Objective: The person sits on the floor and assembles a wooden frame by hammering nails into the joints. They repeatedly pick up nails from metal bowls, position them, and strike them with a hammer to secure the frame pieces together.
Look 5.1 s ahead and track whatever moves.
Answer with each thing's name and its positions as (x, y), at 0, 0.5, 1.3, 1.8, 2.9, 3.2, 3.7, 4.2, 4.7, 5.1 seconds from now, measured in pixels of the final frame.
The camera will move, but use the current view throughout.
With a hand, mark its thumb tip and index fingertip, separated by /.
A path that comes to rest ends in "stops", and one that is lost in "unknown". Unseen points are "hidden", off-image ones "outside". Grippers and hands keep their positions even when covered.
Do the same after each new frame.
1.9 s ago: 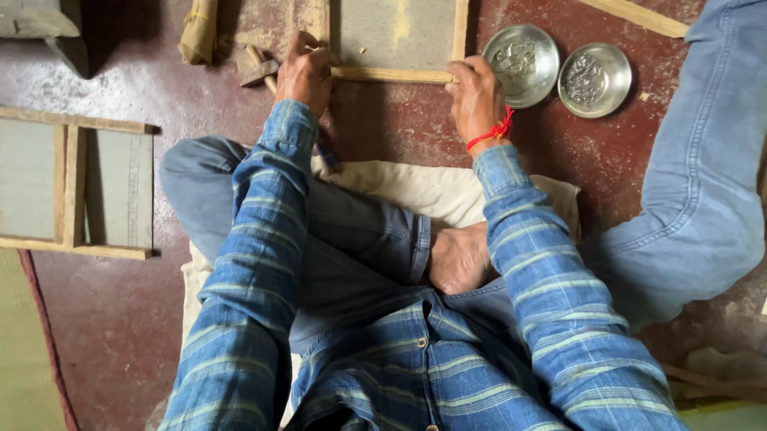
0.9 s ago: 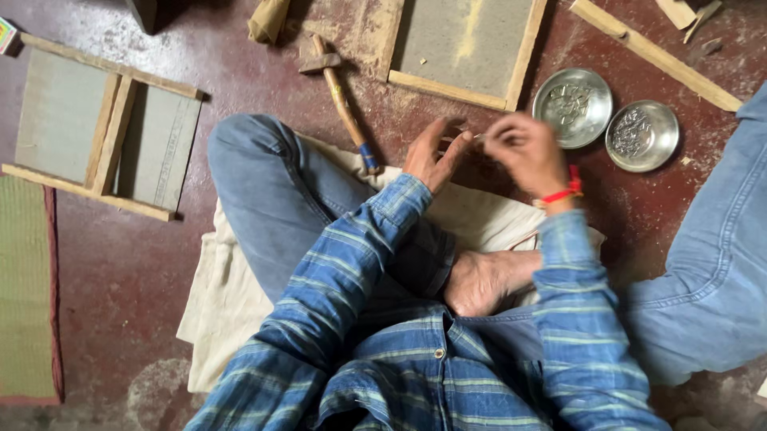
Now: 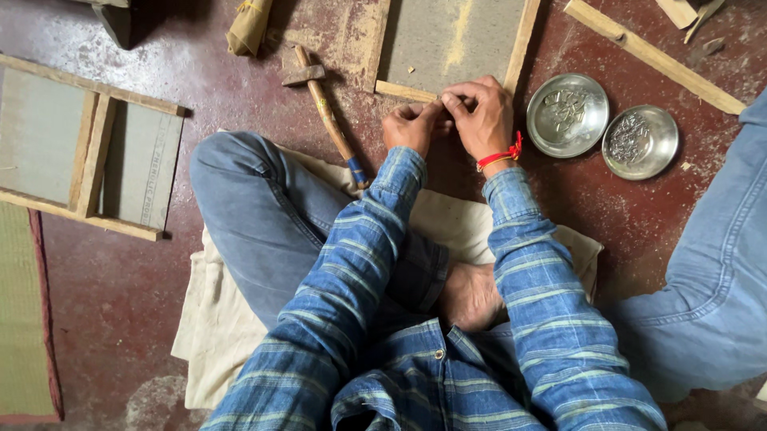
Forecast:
right hand: (447, 98)/(450, 92) (447, 96)/(450, 92) (620, 117)/(629, 104) (628, 143)/(637, 140) (615, 129)/(635, 122) (480, 108)/(479, 98) (463, 83)/(462, 81) (448, 83)/(455, 78) (447, 91)/(454, 87) (447, 91)/(454, 90)

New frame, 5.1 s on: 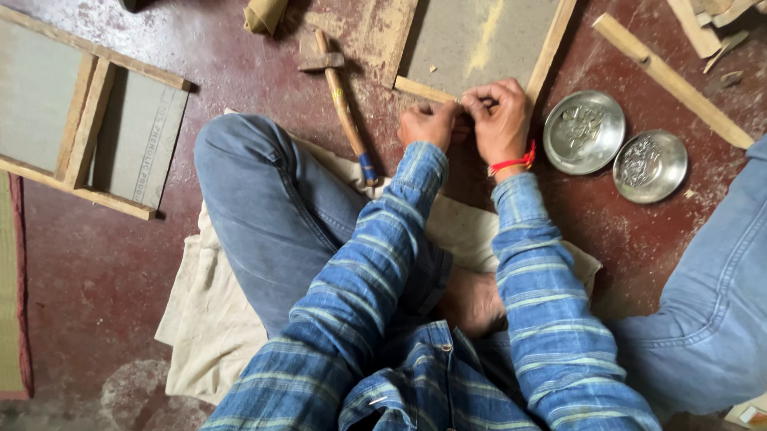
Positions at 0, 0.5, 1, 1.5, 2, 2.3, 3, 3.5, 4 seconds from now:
wooden-handled hammer: (342, 107) (342, 107) (342, 107) (345, 119) (451, 133) (455, 132) (454, 105) (448, 121) (474, 129)
left hand: (453, 104)/(446, 117) (447, 106)/(451, 108) (447, 104)/(447, 106) (364, 133)/(323, 108) (430, 156)/(439, 121) (441, 166)/(449, 118) (440, 156)/(445, 113) (444, 161)/(444, 115) (455, 166)/(466, 129)
right hand: (464, 99)/(471, 98) (462, 101)/(469, 97) (461, 102)/(466, 97) (466, 117)/(472, 114) (468, 109)/(479, 106) (473, 111)/(481, 106) (472, 112)/(478, 110) (489, 117)/(493, 104) (484, 118)/(498, 108)

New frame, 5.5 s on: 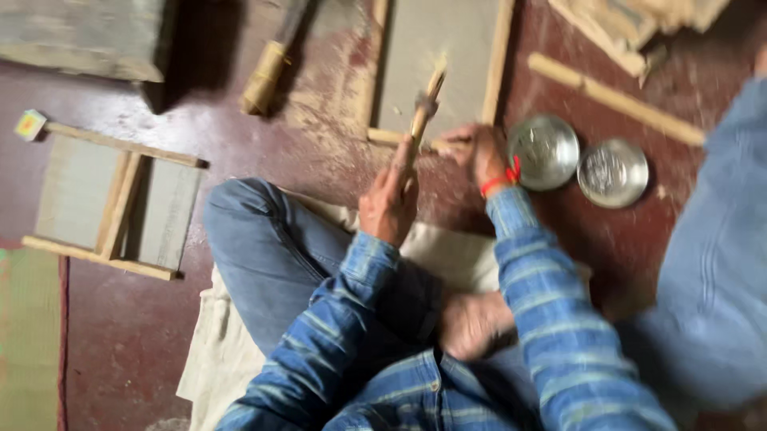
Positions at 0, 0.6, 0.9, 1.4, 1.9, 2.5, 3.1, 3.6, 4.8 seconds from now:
wooden-handled hammer: (412, 141) (340, 163) (327, 160) stops
short wooden strip: (425, 142) (418, 140) (409, 134) (410, 132) (409, 132) (403, 136) (399, 132) (402, 129) (402, 126)
small triangular metal hanger: (411, 137) (411, 137) (411, 137) (409, 134) hidden hidden (399, 134) (402, 129) (400, 126)
left hand: (411, 176)/(400, 138) (351, 166)/(326, 153) (373, 157)/(364, 148) (403, 133)/(404, 141) (404, 133)/(401, 140) (401, 135)/(407, 144) (398, 135)/(405, 141) (401, 133)/(407, 138) (401, 129)/(408, 137)
right hand: (442, 141)/(445, 131) (431, 144)/(435, 131) (425, 146)/(430, 132) (421, 141)/(428, 128) (423, 140)/(428, 127) (576, 169)/(594, 160) (572, 139)/(578, 134) (406, 115)/(412, 111) (393, 97)/(394, 96)

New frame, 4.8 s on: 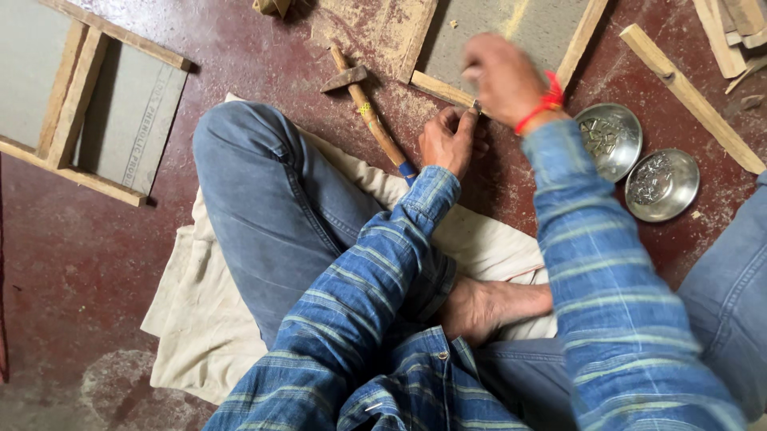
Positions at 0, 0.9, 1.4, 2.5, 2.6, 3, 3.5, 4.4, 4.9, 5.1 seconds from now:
wooden-handled hammer: (370, 117) (370, 117) (370, 117) (370, 117) (367, 111) (402, 111) (461, 128) (451, 132) (464, 139) (472, 142)
short wooden strip: (473, 104) (480, 101) (479, 101) (477, 102) (477, 102) (481, 102) (479, 114) (476, 117) (477, 129) (478, 119)
left hand: (473, 109)/(475, 118) (476, 107)/(479, 116) (478, 106)/(481, 119) (434, 118)/(423, 97) (407, 129)/(377, 100) (421, 139)/(402, 113) (458, 169)/(469, 121) (450, 170)/(455, 122) (460, 163)/(477, 118) (451, 177)/(473, 136)
right hand: (472, 66)/(475, 64) (484, 97)/(489, 92) (485, 99)/(489, 94) (481, 104)/(488, 101) (482, 106)/(488, 102) (485, 109)/(491, 106) (485, 122)/(493, 115) (501, 123)/(510, 118) (500, 122)/(519, 128) (500, 123)/(516, 126)

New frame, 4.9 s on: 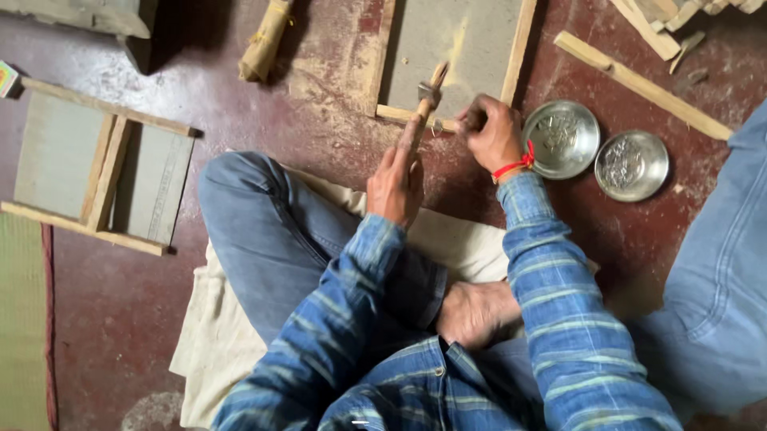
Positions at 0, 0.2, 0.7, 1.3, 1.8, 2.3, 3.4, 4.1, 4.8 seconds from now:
wooden-handled hammer: (415, 128) (427, 132) (429, 122) (418, 145) (325, 133) (318, 129) stops
short wooden strip: (436, 122) (436, 114) (435, 105) (441, 121) (433, 114) (477, 98) (434, 112) stops
small triangular metal hanger: (437, 127) hidden hidden hidden (433, 123) (469, 124) (423, 125) stops
left hand: (416, 150)/(413, 104) (415, 167)/(420, 123) (418, 166)/(421, 124) (409, 165)/(411, 120) (336, 128)/(296, 121) (428, 135)/(426, 113) (379, 108)/(389, 99) (365, 103)/(379, 89) (360, 98)/(377, 85)
right hand: (456, 112)/(473, 114) (456, 113)/(471, 113) (461, 98)/(474, 99) (464, 111)/(470, 109) (452, 123)/(447, 108) (453, 124)/(456, 107) (491, 133)/(488, 116) stops

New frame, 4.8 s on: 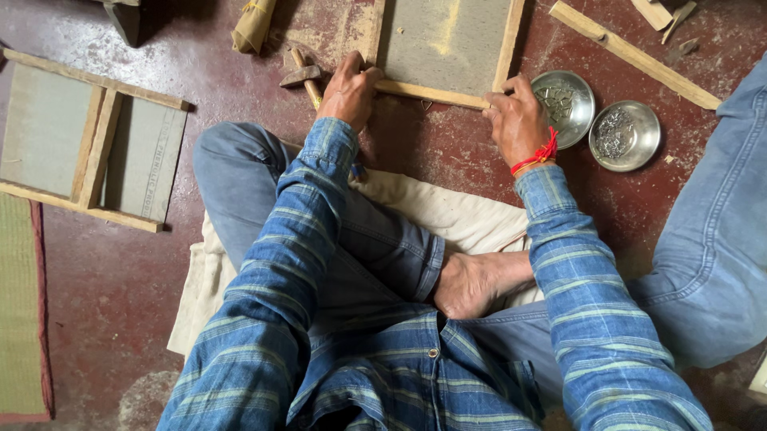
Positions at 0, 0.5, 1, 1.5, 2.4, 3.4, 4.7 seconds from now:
short wooden strip: (433, 95) (432, 97) (431, 98) (434, 104) (440, 116) (431, 108) (431, 107)
wood-framed laminate panel: (445, 32) (445, 32) (445, 34) (435, 30) (447, 35) (454, 39) (452, 46)
left hand: (362, 84)/(378, 72) (364, 91)/(379, 80) (380, 87)/(363, 57) (403, 52)/(376, 45) (385, 89)/(388, 93) (360, 81)/(359, 73) (373, 108)/(360, 86)
right hand: (487, 114)/(488, 97) (488, 116)/(488, 102) (491, 115)/(490, 102) (442, 113)/(467, 67) (484, 96)/(472, 94) (484, 122)/(503, 93) (483, 120)/(502, 98)

